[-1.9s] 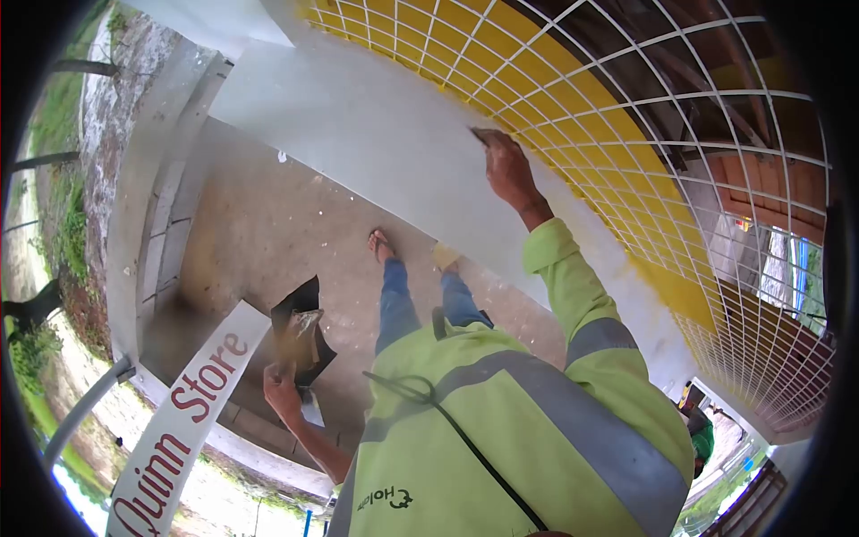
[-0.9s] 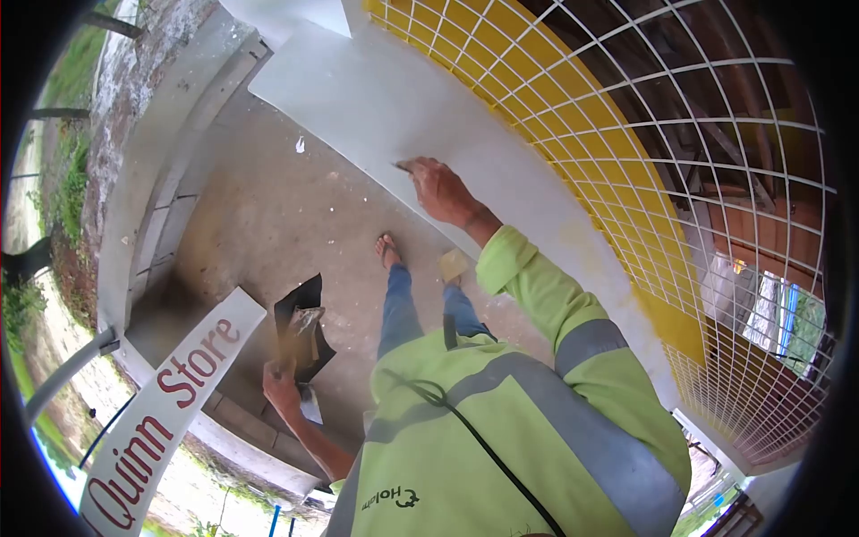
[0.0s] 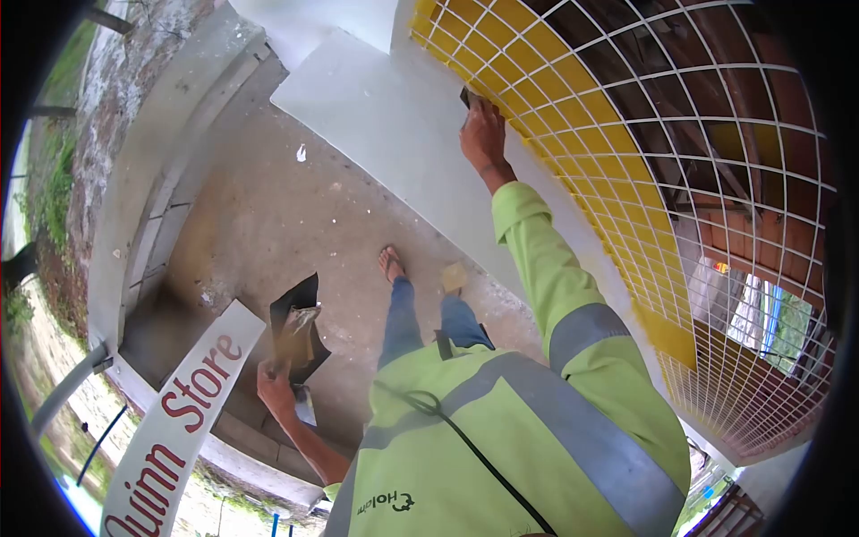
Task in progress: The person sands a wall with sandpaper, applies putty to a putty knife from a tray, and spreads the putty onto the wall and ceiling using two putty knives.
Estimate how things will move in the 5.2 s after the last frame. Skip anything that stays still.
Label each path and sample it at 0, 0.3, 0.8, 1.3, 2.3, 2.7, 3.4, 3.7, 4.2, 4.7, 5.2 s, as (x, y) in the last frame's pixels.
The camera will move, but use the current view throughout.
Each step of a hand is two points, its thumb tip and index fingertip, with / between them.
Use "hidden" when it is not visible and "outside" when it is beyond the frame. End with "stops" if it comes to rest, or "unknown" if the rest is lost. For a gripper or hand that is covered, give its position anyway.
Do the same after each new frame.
metal putty knife: (468, 99) (451, 92) (461, 85) (413, 136) (370, 117) (367, 107) (377, 118) (368, 119) (336, 54) (333, 28) (297, 84)
metal putty knife: (303, 405) (300, 408) (297, 409) (302, 414) (288, 397) (281, 391) (247, 382) stops
dark sandpaper sheets: (298, 332) (294, 335) (291, 337) (292, 343) (267, 316) (259, 310) (233, 306) (232, 308) stops
left hand: (285, 359)/(276, 360) (281, 363)/(270, 364) (279, 365)/(269, 368) (282, 373)/(272, 375) (260, 353)/(251, 357) (251, 343)/(243, 350) (220, 334)/(215, 341) (219, 337)/(215, 342) (223, 337)/(218, 339) (231, 344)/(226, 347) (227, 342)/(224, 349)
right hand: (467, 114)/(466, 96) (460, 107)/(452, 90) (463, 104)/(455, 89) (428, 146)/(416, 132) (382, 125)/(376, 118) (378, 113)/(368, 108) (389, 128)/(366, 111) (374, 126)/(355, 106) (342, 62)/(335, 49) (334, 37)/(332, 28) (301, 92)/(296, 84)

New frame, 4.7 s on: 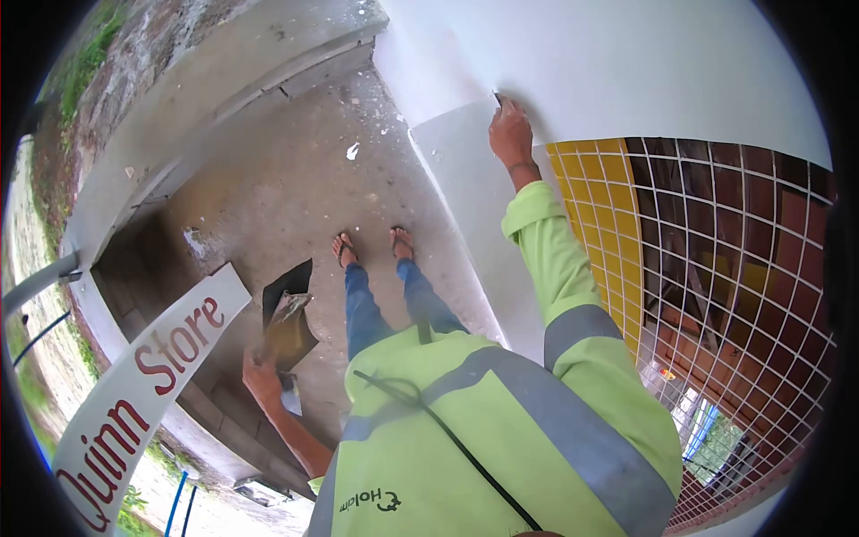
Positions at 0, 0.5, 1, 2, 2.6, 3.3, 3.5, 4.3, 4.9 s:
metal putty knife: (499, 99) (448, 137) (490, 129) (528, 196) (461, 165) (432, 229) (494, 304) (568, 363) (560, 344)
metal putty knife: (290, 395) (285, 391) (276, 391) (265, 389) (267, 399) (268, 394) (255, 346) (472, 289) (365, 325)
dark sandpaper sheets: (287, 320) (282, 315) (270, 315) (261, 309) (260, 321) (263, 317) (286, 261) (528, 277) (437, 278)
left hand: (271, 347)/(260, 346) (265, 343)/(257, 347) (256, 343)/(247, 346) (245, 340)/(235, 341) (247, 354)/(238, 355) (249, 349)/(241, 351) (258, 292)/(251, 283) (519, 290)/(510, 272) (403, 300)/(396, 287)
right hand: (497, 110)/(497, 98) (450, 149)/(445, 134) (490, 143)/(489, 125) (517, 211)/(516, 190) (470, 183)/(462, 156) (439, 242)/(434, 226) (498, 307)/(501, 299) (559, 369)/(563, 362) (545, 355)/(552, 347)

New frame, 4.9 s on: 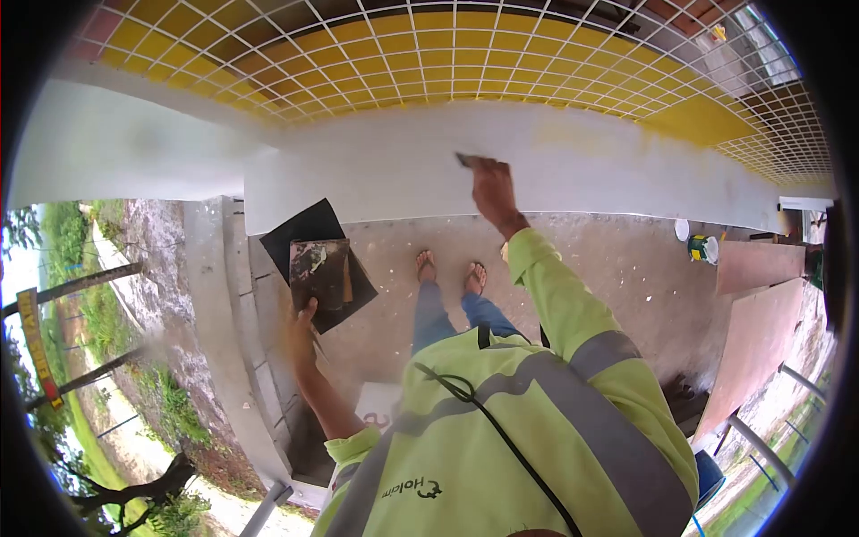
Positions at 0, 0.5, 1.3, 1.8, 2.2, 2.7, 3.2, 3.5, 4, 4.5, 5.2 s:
metal putty knife: (467, 160) (516, 229) (623, 297) (719, 257) (731, 188) (728, 307) (718, 203) (723, 204) (724, 198) (735, 187) (734, 176)
metal putty knife: (314, 338) hidden hidden (627, 193) (638, 192) (699, 171) (707, 177) (707, 183) (709, 187) (706, 187) (696, 203)
dark sandpaper sheets: (319, 267) (333, 195) (343, 182) stops
left hand: (311, 303)/(307, 301) (308, 217)/(309, 216) (425, 131)/(424, 129) (644, 154)/(632, 151) (649, 157)/(638, 157) (703, 145)/(692, 143) (708, 149)/(698, 149) (707, 155)/(697, 155) (710, 158)/(699, 157) (708, 157)/(696, 156) (696, 167)/(682, 167)
right hand: (473, 184)/(464, 172) (533, 229)/(514, 216) (627, 307)/(626, 298) (725, 263)/(720, 259) (736, 190)/(731, 193) (729, 299)/(731, 301) (714, 205)/(717, 191) (718, 204)/(722, 192) (720, 199)/(724, 189) (728, 184)/(731, 178) (733, 184)/(736, 174)

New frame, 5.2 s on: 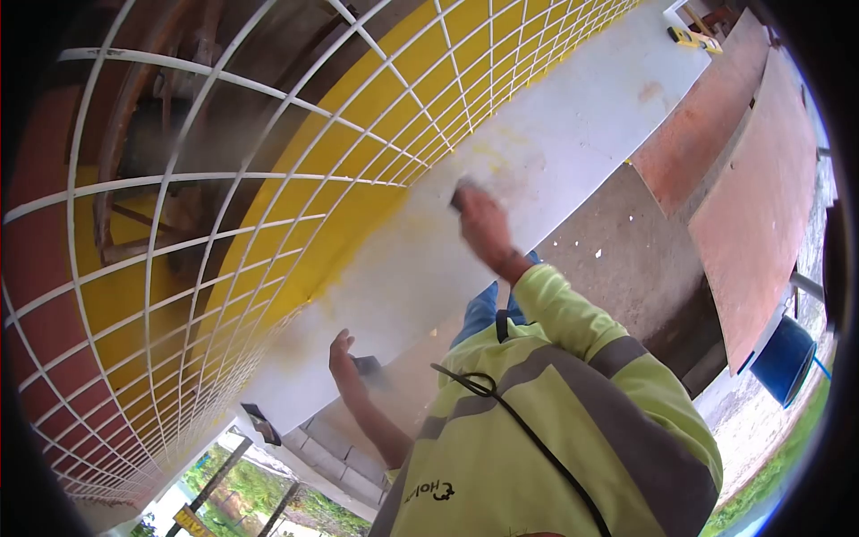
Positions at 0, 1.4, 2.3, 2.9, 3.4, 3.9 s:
metal putty knife: (463, 195) (456, 271) (489, 187) (493, 201) (576, 127) (512, 130)
metal putty knife: (369, 372) (359, 360) (362, 358) (366, 343) (367, 356) (370, 351)
left hand: (341, 339)/(346, 331) (330, 329)/(336, 318) (334, 324)/(336, 313) (340, 307)/(341, 297) (337, 322)/(341, 314) (346, 317)/(349, 308)
right hand: (471, 209)/(464, 188) (450, 278)/(442, 259) (473, 197)/(476, 187) (487, 213)/(482, 200) (577, 133)/(576, 127) (500, 139)/(498, 132)

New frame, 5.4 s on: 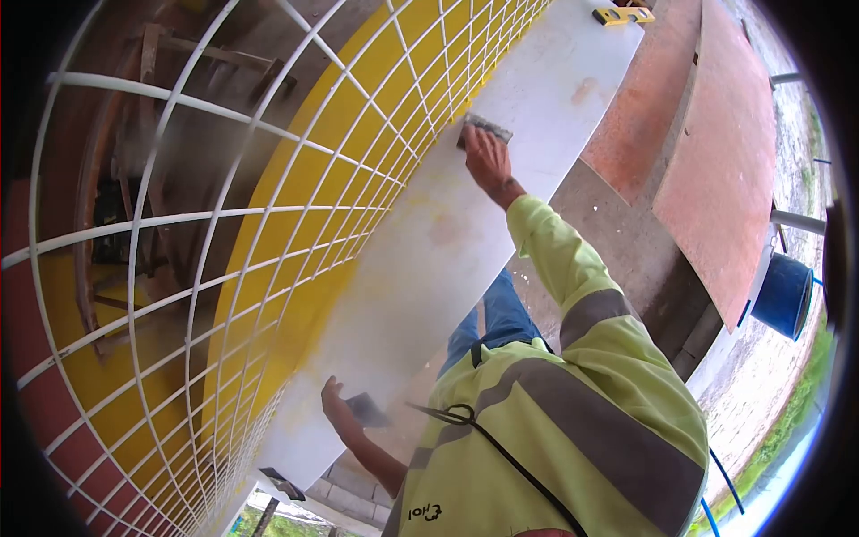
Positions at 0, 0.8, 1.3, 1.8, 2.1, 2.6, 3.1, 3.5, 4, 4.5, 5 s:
metal putty knife: (483, 133) (591, 103) (649, 332) (687, 409) (688, 463) (655, 497) (622, 513) (624, 497) (626, 478) stops
metal putty knife: (366, 411) (374, 402) (588, 295) (675, 415) (694, 430) (664, 471) (683, 461) (670, 460) (638, 464) (628, 465) (626, 464)
left hand: (333, 388)/(334, 378) (339, 387)/(336, 374) (569, 287)/(578, 258) (676, 409)/(681, 398) (695, 428)/(699, 421) (671, 468)/(671, 463) (688, 459)/(685, 456) (675, 457)/(672, 457) (644, 461)/(640, 460) (634, 460)/(631, 459) (633, 460)/(630, 455)
right hand: (476, 143)/(472, 133) (586, 109)/(590, 105) (674, 322)/(661, 313) (697, 412)/(691, 407) (688, 465)/(688, 462) (655, 496)/(657, 496) (619, 518)/(618, 516) (626, 498)/(622, 497) (627, 475)/(628, 474) stops

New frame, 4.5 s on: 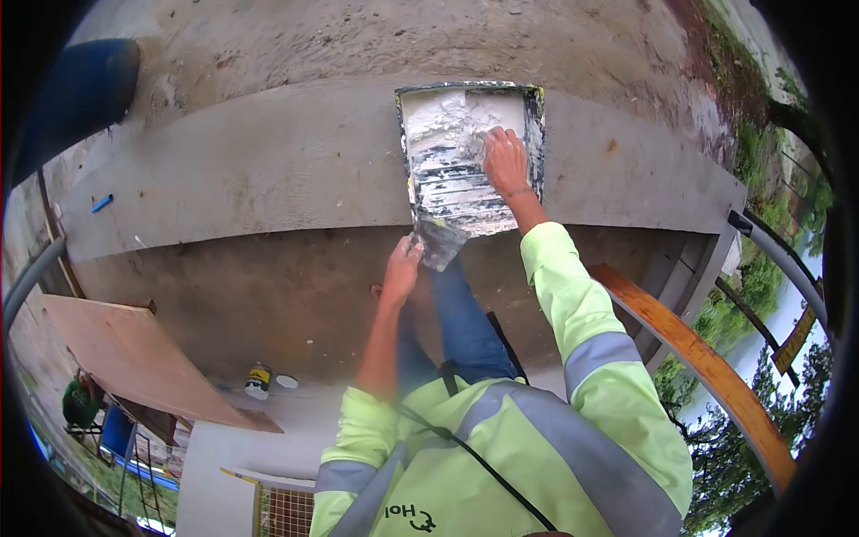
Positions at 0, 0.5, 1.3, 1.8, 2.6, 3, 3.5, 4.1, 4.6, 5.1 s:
metal putty knife: (491, 136) (486, 142) (471, 148) (464, 148) (515, 161) (493, 153) (491, 149) (470, 147) (506, 183) (629, 448)
metal putty knife: (439, 243) (441, 246) (430, 265) (427, 271) (441, 235) (439, 268) (434, 272) (430, 277) (435, 264) (500, 421)
left hand: (418, 244)/(423, 241) (419, 250)/(416, 236) (410, 270)/(413, 268) (409, 276)/(413, 275) (420, 241)/(421, 230) (419, 268)/(421, 259) (415, 273)/(417, 265) (411, 279)/(414, 270) (415, 266)/(416, 254) (455, 441)/(443, 390)
right hand: (489, 149)/(481, 136) (485, 158)/(481, 149) (480, 162)/(469, 149) (472, 164)/(458, 153) (520, 166)/(517, 151) (483, 165)/(484, 149) (496, 163)/(487, 143) (486, 163)/(469, 147) (517, 191)/(502, 180) (627, 461)/(622, 458)

